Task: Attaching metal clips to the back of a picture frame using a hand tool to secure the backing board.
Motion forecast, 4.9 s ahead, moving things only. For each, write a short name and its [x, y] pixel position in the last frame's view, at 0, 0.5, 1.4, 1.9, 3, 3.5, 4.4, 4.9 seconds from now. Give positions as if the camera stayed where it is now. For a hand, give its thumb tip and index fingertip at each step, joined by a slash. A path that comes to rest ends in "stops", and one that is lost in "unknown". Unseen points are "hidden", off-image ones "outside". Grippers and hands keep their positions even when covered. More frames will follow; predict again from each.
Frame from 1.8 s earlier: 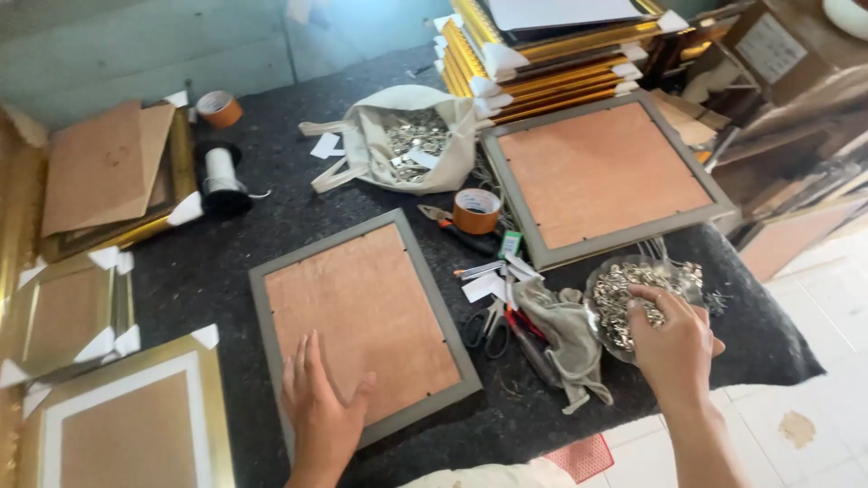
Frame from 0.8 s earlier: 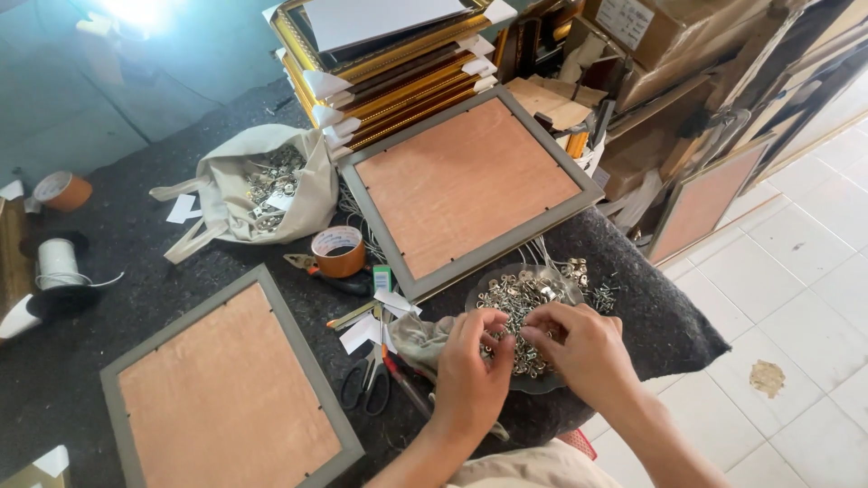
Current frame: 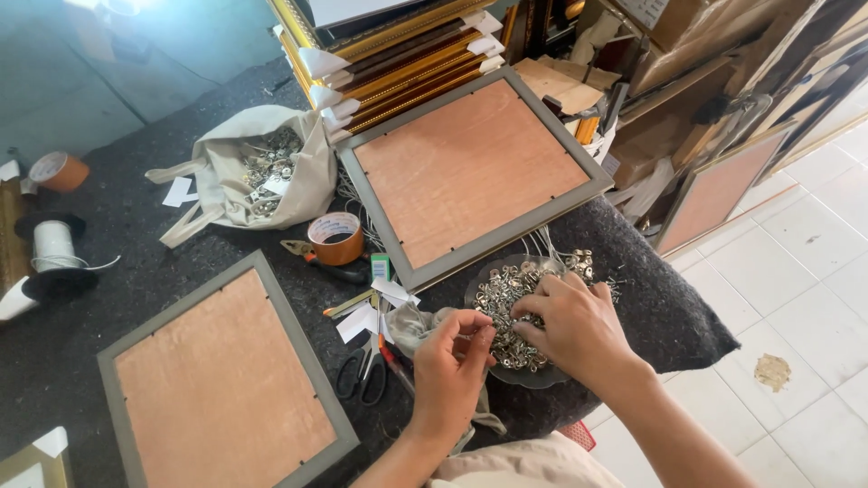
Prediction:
small metal hanger clip: [490, 327] [475, 334] [281, 412] [267, 425] [277, 381] [273, 376] stops
red and clear handled screwdriver: [392, 361] [392, 361] hidden hidden [429, 408] [346, 354] [354, 379] [356, 379]
left hand: [493, 329]/[494, 329] [472, 340]/[476, 338] [282, 419]/[289, 412] [260, 439]/[265, 439] [273, 384]/[279, 381] [270, 380]/[274, 379] [263, 381]/[271, 379] [263, 383]/[272, 379]
right hand: [513, 326]/[516, 319] [535, 306]/[524, 303] [288, 416]/[284, 404] [273, 428]/[281, 412] [416, 438]/[399, 417] [316, 407]/[288, 370] [310, 422]/[297, 397] [314, 421]/[299, 397]

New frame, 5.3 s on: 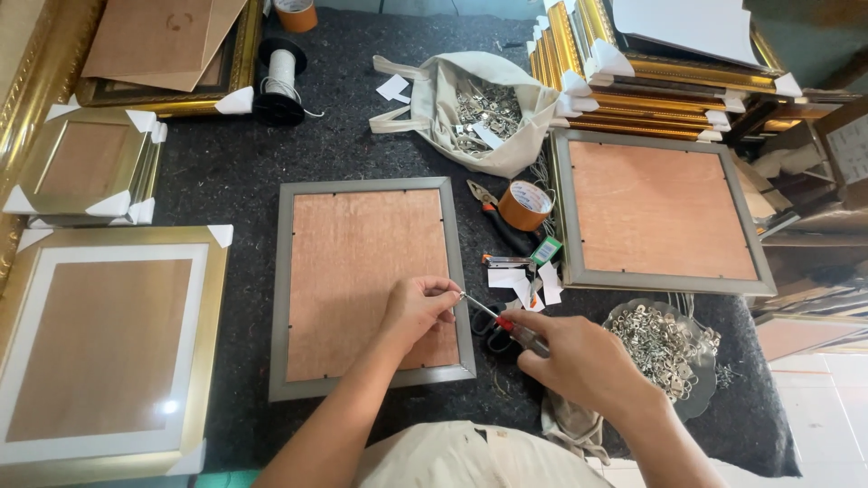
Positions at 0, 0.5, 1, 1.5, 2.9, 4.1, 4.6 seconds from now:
red and clear handled screwdriver: [507, 325] [491, 288] [482, 285] [489, 303] [492, 285] [505, 309] [507, 303]
right hand: [529, 356]/[503, 315] [500, 296]/[493, 276] [487, 288]/[483, 281] [505, 315]/[500, 318] [518, 296]/[495, 283] [515, 318]/[507, 318] [519, 312]/[500, 296]

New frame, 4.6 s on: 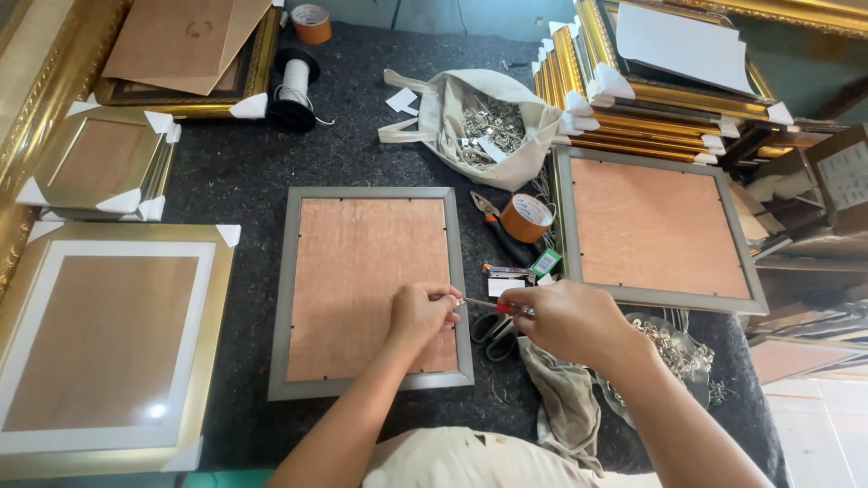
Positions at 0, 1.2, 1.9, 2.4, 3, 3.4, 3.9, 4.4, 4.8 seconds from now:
red and clear handled screwdriver: [506, 309] [500, 310] [501, 306] [495, 298] [478, 276] [488, 286] [481, 286] stops
right hand: [517, 317]/[499, 302] [508, 317]/[498, 311] [509, 314]/[499, 310] [507, 304]/[494, 299] [483, 266]/[489, 264] [506, 283]/[504, 275] [478, 260]/[511, 271] [482, 264]/[494, 267] [490, 274]/[477, 277]

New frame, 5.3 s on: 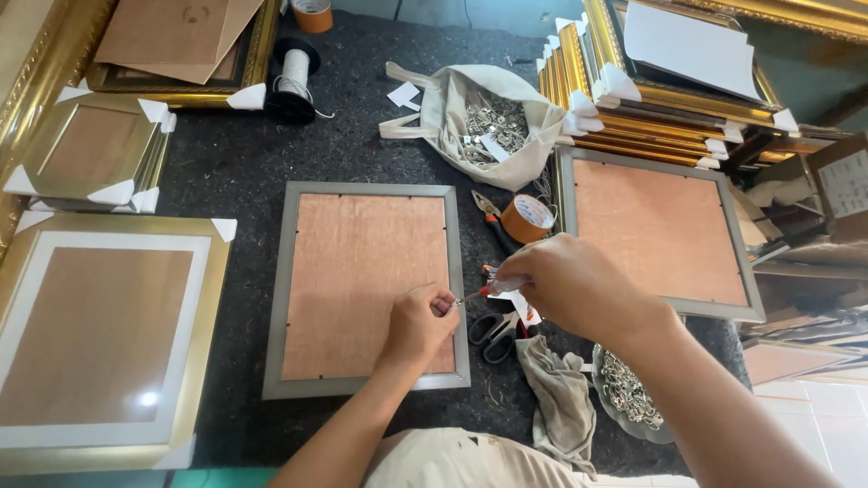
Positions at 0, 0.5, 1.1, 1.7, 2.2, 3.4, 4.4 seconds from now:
left hand: [456, 312]/[455, 304] [458, 310]/[459, 301] [462, 309]/[462, 302] [447, 335]/[453, 309] stops
right hand: [524, 285]/[500, 277] [494, 271]/[510, 283] [483, 266]/[489, 266] [494, 280]/[480, 286] [520, 289]/[498, 287] [498, 288]/[486, 291] [494, 294]/[496, 264]

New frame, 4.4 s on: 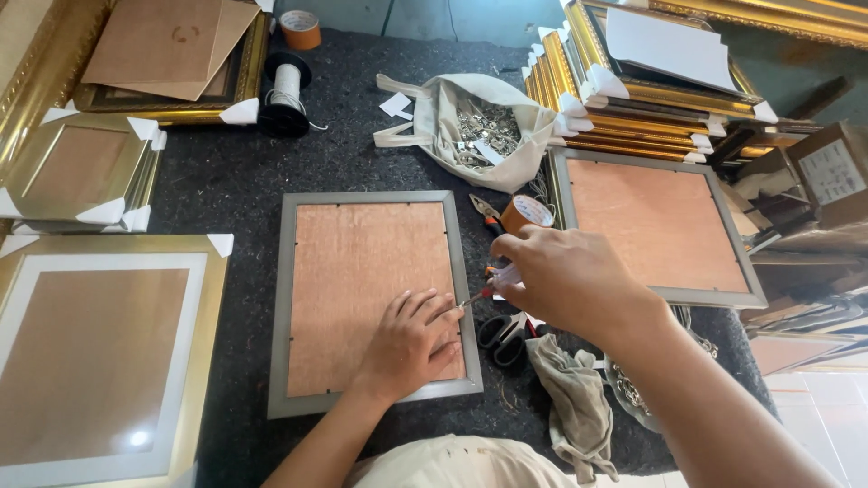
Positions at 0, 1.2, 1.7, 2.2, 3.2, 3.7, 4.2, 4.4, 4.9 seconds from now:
right hand: [504, 289]/[503, 260] [508, 282]/[500, 281] [497, 264]/[519, 279] [497, 264]/[508, 273] [504, 281]/[489, 293] [498, 273]/[513, 280] [491, 273]/[513, 276] [500, 286]/[488, 297] [509, 268]/[510, 287]

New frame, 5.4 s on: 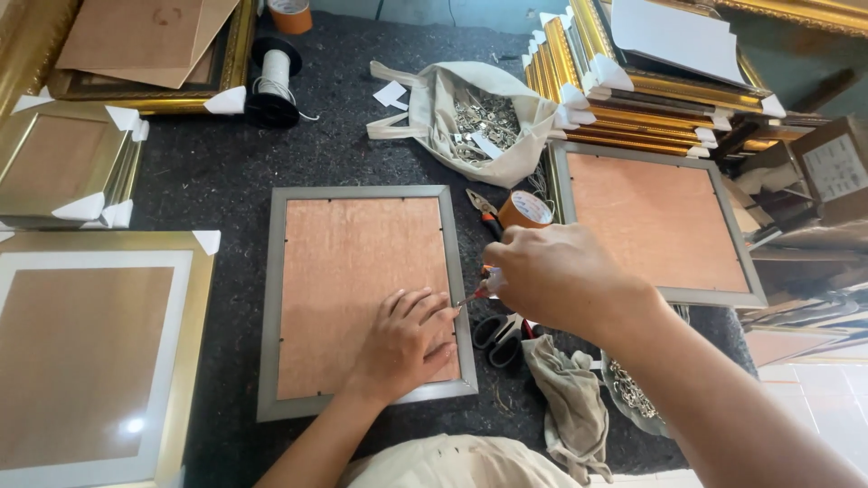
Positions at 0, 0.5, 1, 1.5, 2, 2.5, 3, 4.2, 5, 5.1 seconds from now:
right hand: [499, 278]/[502, 275] [485, 275]/[518, 288] [489, 268]/[514, 282] [486, 274]/[500, 283] [500, 288]/[490, 296] [488, 274]/[483, 255] [483, 272]/[488, 281] [478, 276]/[490, 274] [498, 282]/[485, 272] [491, 287]/[470, 266]

